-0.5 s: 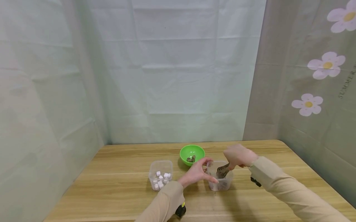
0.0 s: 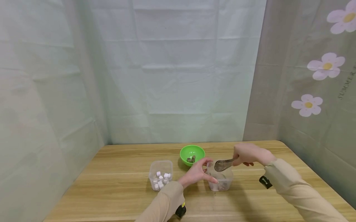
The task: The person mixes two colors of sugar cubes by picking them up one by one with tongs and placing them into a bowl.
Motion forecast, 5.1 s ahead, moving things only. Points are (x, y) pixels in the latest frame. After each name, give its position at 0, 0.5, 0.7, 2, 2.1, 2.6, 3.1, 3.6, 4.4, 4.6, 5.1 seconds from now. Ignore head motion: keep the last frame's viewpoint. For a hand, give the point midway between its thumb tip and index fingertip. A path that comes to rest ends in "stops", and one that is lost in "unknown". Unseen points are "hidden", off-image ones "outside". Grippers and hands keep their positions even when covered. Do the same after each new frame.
metal tongs: (225, 164) (230, 159) (232, 156) (213, 144) (211, 145) (209, 145) (219, 147) (228, 152) (224, 169) (223, 171) (221, 173)
right hand: (232, 166) (238, 163) (241, 160) (217, 148) (216, 148) (214, 148) (225, 150) (235, 157) (229, 172) (229, 173) (225, 174)

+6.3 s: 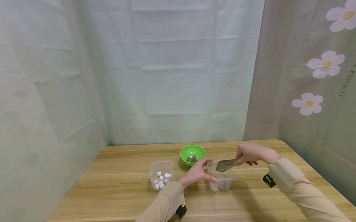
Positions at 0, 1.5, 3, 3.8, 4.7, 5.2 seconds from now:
metal tongs: (228, 164) (229, 162) (217, 143) (205, 146) (227, 150) (226, 168)
brown sugar cube: (217, 170) (217, 166) (206, 145) hidden hidden hidden
right hand: (236, 166) (238, 165) (222, 147) (209, 151) (235, 154) (232, 170)

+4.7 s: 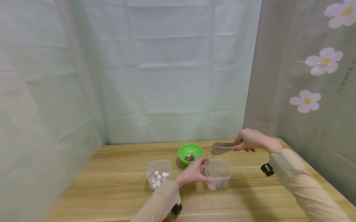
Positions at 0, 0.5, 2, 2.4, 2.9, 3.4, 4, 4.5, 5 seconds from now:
metal tongs: (224, 147) (223, 166) (218, 168) (221, 167) (225, 163) (228, 157) (228, 149) (219, 144) (209, 145)
right hand: (232, 152) (229, 168) (221, 169) (227, 169) (233, 166) (236, 161) (233, 154) (225, 149) (214, 149)

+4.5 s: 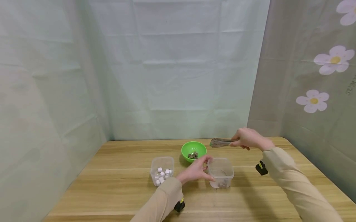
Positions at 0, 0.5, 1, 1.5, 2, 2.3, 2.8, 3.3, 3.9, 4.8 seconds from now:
metal tongs: (222, 142) (212, 144) (211, 143) (224, 142) (231, 149) (230, 155) (226, 163) (226, 168) (227, 170) (225, 164)
right hand: (228, 147) (217, 147) (215, 148) (230, 145) (238, 153) (237, 158) (233, 162) (231, 164) stops

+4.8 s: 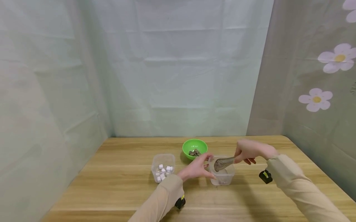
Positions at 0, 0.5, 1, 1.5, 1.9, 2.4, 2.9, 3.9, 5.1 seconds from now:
metal tongs: (226, 162) (229, 160) (232, 151) (225, 144) (217, 143) (214, 143) (225, 142) (226, 165) (224, 168)
right hand: (234, 164) (234, 165) (240, 156) (229, 148) (219, 147) (216, 148) (231, 148) (234, 165) (230, 168)

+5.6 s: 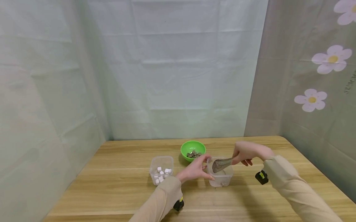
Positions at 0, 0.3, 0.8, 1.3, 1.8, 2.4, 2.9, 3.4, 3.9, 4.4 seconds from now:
metal tongs: (224, 163) (226, 161) (230, 157) (231, 154) (230, 146) (216, 138) (210, 142) (215, 142) (227, 145) (228, 161)
brown sugar cube: (215, 171) (216, 168) (219, 162) (219, 158) (218, 151) (205, 142) (200, 147) hidden hidden hidden
right hand: (229, 166) (234, 165) (238, 162) (237, 158) (236, 152) (219, 144) (212, 146) (218, 146) (233, 150) (235, 160)

